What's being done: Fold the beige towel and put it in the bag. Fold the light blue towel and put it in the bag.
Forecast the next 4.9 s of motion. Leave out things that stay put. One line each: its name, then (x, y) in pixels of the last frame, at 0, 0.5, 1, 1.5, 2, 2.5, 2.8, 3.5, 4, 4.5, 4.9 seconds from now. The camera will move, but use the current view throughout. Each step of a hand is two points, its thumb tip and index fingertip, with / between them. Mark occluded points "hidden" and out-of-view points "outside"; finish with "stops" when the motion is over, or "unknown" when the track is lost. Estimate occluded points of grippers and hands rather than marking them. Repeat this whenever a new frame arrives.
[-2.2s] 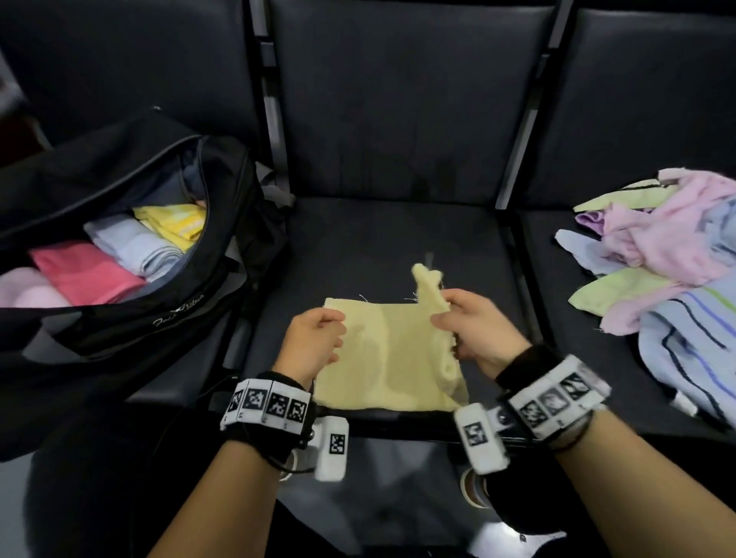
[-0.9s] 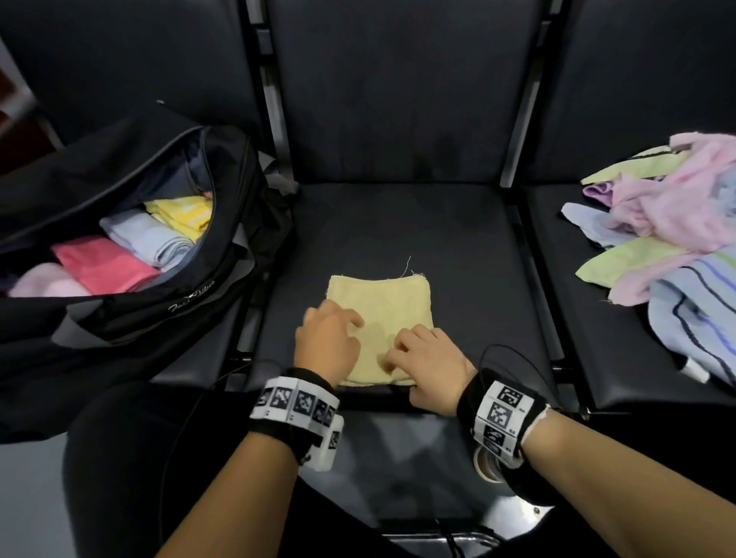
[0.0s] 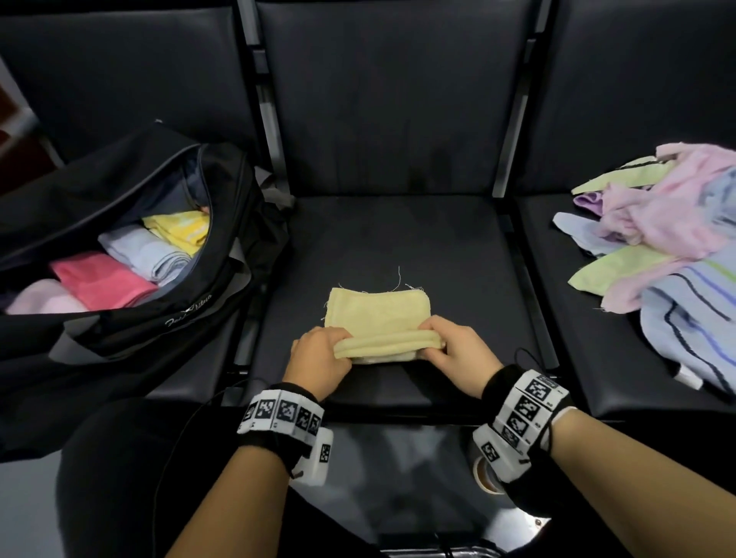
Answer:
beige towel: (382, 327) (396, 341) (396, 348) (364, 309) (214, 238) (183, 236) (189, 229) (195, 189) (216, 198) (195, 198) (195, 198)
black duffel bag: (136, 288) (136, 288) (136, 288) (136, 288) (136, 288) (71, 314) (72, 308) (58, 255) (76, 257) (109, 281) (109, 281)
left hand: (340, 359)/(356, 352) (350, 327)/(350, 332) (353, 331)/(342, 338) (368, 328)/(362, 276) (232, 263)/(220, 232) (166, 233)/(179, 238) (169, 228)/(169, 223) (188, 191)/(187, 186) (217, 196)/(219, 202) (322, 154)/(330, 137) (586, 271)/(600, 263)
right hand: (422, 352)/(420, 345) (430, 323)/(435, 317) (424, 332)/(431, 324) (363, 301)/(357, 279) (199, 205)/(175, 189) (199, 158)/(215, 159) (209, 153)/(210, 154) (168, 90)/(164, 92) (204, 125)/(200, 122) (401, 159)/(397, 138) (666, 282)/(663, 250)

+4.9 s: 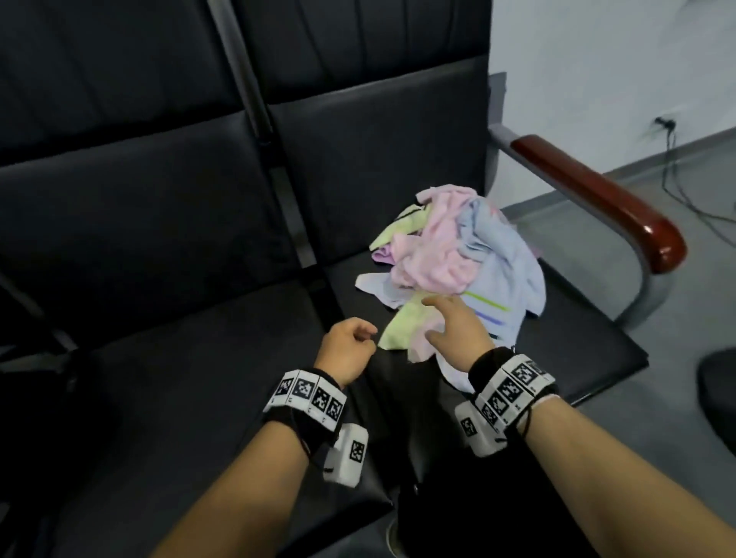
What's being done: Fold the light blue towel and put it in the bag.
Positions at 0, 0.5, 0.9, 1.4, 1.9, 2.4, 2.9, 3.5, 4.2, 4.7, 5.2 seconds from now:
light blue striped towel: (500, 282) (494, 292) (476, 283) (340, 372) (316, 412) (241, 443) (204, 476) (250, 467) (162, 455) (201, 465) (214, 489)
left hand: (370, 349)/(379, 337) (421, 342)/(426, 327) (415, 312)/(426, 295) (162, 404)/(174, 416) (47, 538)/(49, 531) outside outside (137, 544)/outside outside (56, 509)/(70, 482) (86, 544)/(96, 515)
right hand: (431, 337)/(424, 306) (466, 323)/(454, 317) (422, 294)/(408, 300) (279, 372)/(259, 387) (43, 540)/(41, 557) (204, 469)/(212, 469) (155, 496)/(163, 498) outside/(164, 546) (239, 440)/(218, 444) (127, 537)/(113, 547) (89, 546)/(100, 546)

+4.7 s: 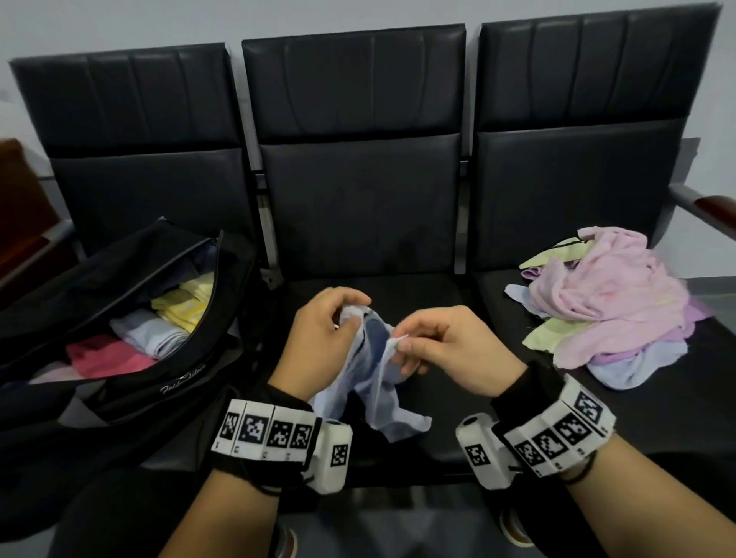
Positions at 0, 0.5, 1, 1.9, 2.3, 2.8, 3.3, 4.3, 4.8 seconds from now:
light blue striped towel: (368, 374) (370, 397) (355, 384) (340, 318) (341, 327) (344, 335) (340, 323) (372, 366) (384, 406)
left hand: (351, 317)/(368, 302) (367, 342)/(382, 323) (329, 323)/(341, 311) (188, 268)/(198, 251) (188, 266)/(196, 249) (185, 267)/(194, 250) (170, 270)/(184, 252) (260, 374)/(267, 366) (281, 383)/(290, 373)
right hand: (399, 342)/(393, 343) (375, 339)/(382, 341) (393, 391)/(409, 386) (455, 259)/(450, 260) (459, 256)/(458, 253) (457, 257)/(458, 256) (492, 228)/(496, 237) (480, 342)/(478, 346) (476, 353)/(475, 358)

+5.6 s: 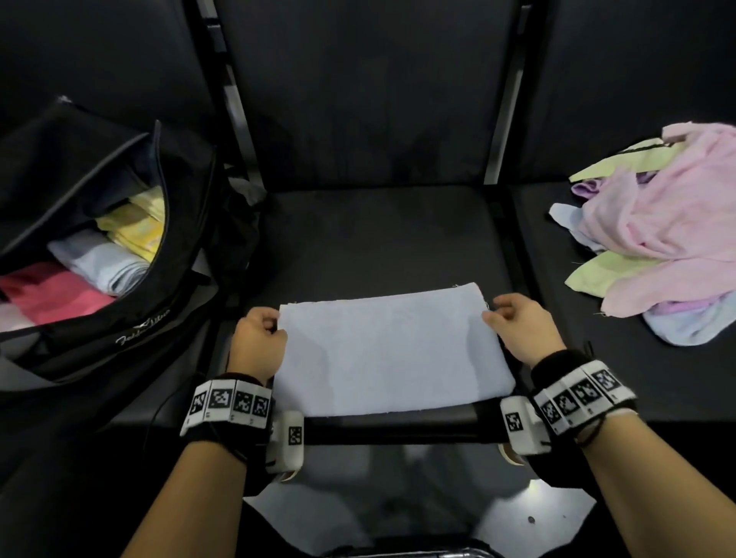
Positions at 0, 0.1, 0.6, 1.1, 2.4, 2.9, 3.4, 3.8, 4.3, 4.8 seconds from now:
light blue striped towel: (389, 352) (388, 353) (414, 372) (363, 384) (354, 365) (352, 357) (370, 363) (378, 376) stops
left hand: (278, 333)/(281, 316) (278, 349)/(286, 337) (296, 367)/(314, 359) (319, 344)/(328, 341) (323, 379)/(340, 367) (333, 377)/(348, 371) (327, 378)/(328, 370) (333, 361)/(330, 366) (332, 364)/(321, 365) (383, 394)/(379, 334)
right hand: (484, 312)/(493, 303) (481, 330)/(490, 321) (514, 342)/(529, 352) (395, 345)/(384, 324) (402, 433)/(375, 413) (409, 404)/(382, 379) (413, 357)/(418, 350) (419, 348)/(425, 348) (409, 357)/(418, 351) (371, 371)/(368, 343)

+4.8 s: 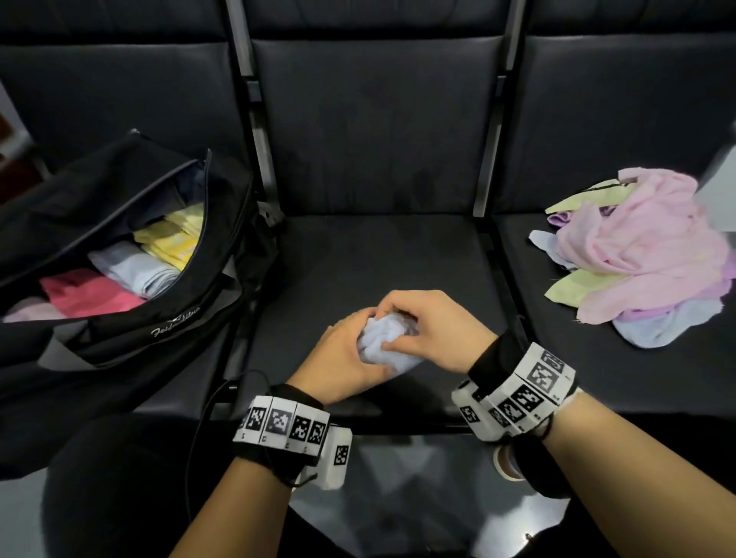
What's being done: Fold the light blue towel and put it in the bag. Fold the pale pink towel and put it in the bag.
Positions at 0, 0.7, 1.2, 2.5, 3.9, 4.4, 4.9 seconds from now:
light blue striped towel: (388, 343) (209, 262) (157, 245) stops
pale pink towel: (646, 242) (646, 242) (646, 242) (646, 242) outside outside (509, 295)
left hand: (392, 369)/(387, 323) (200, 250)/(201, 242) (149, 242)/(171, 256) (236, 206)/(243, 193) (570, 244)/(585, 236) (565, 198)/(555, 168) (419, 247)/(437, 251)
right hand: (383, 346)/(380, 323) (223, 286)/(229, 263) (158, 227)/(164, 217) (296, 225)/(285, 222) (639, 228)/(634, 231) (692, 146)/(689, 150) (518, 249)/(528, 257)

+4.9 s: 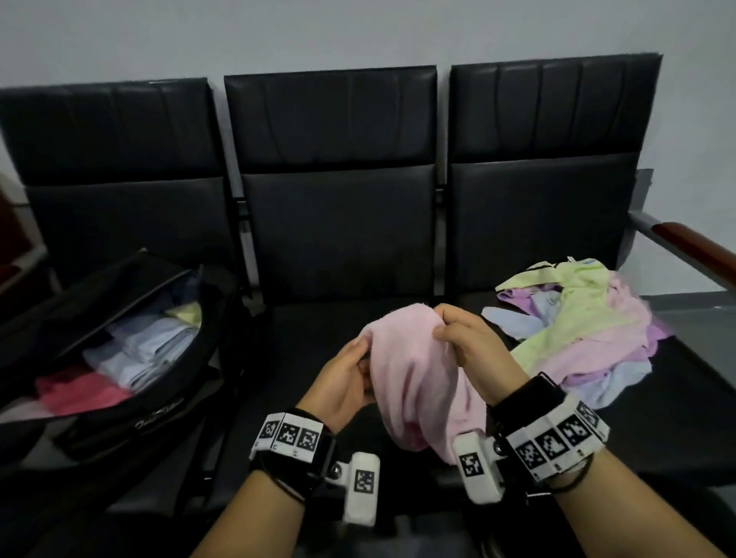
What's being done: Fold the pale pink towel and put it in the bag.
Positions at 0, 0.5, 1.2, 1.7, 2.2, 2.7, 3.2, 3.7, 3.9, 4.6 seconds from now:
pale pink towel: (420, 374) (350, 440) (342, 458) (346, 406) (368, 383) (352, 420) (362, 407) (370, 394) (372, 388) (361, 404)
left hand: (367, 335)/(385, 336) (319, 375)/(330, 353) (333, 391)/(335, 367) (304, 405)/(286, 403) (305, 370)/(301, 368) (352, 363)/(365, 368) (337, 365)/(343, 369) (339, 390)/(325, 399) (325, 404)/(309, 406) (290, 363)/(303, 368)
right hand: (434, 335)/(441, 341) (385, 408)/(382, 416) (361, 357)/(367, 364) (460, 269)/(460, 281) (419, 317)/(416, 317) (350, 378)/(348, 367) (383, 356)/(369, 355) (413, 321)/(404, 320) (443, 299)/(435, 299) (412, 362)/(397, 352)

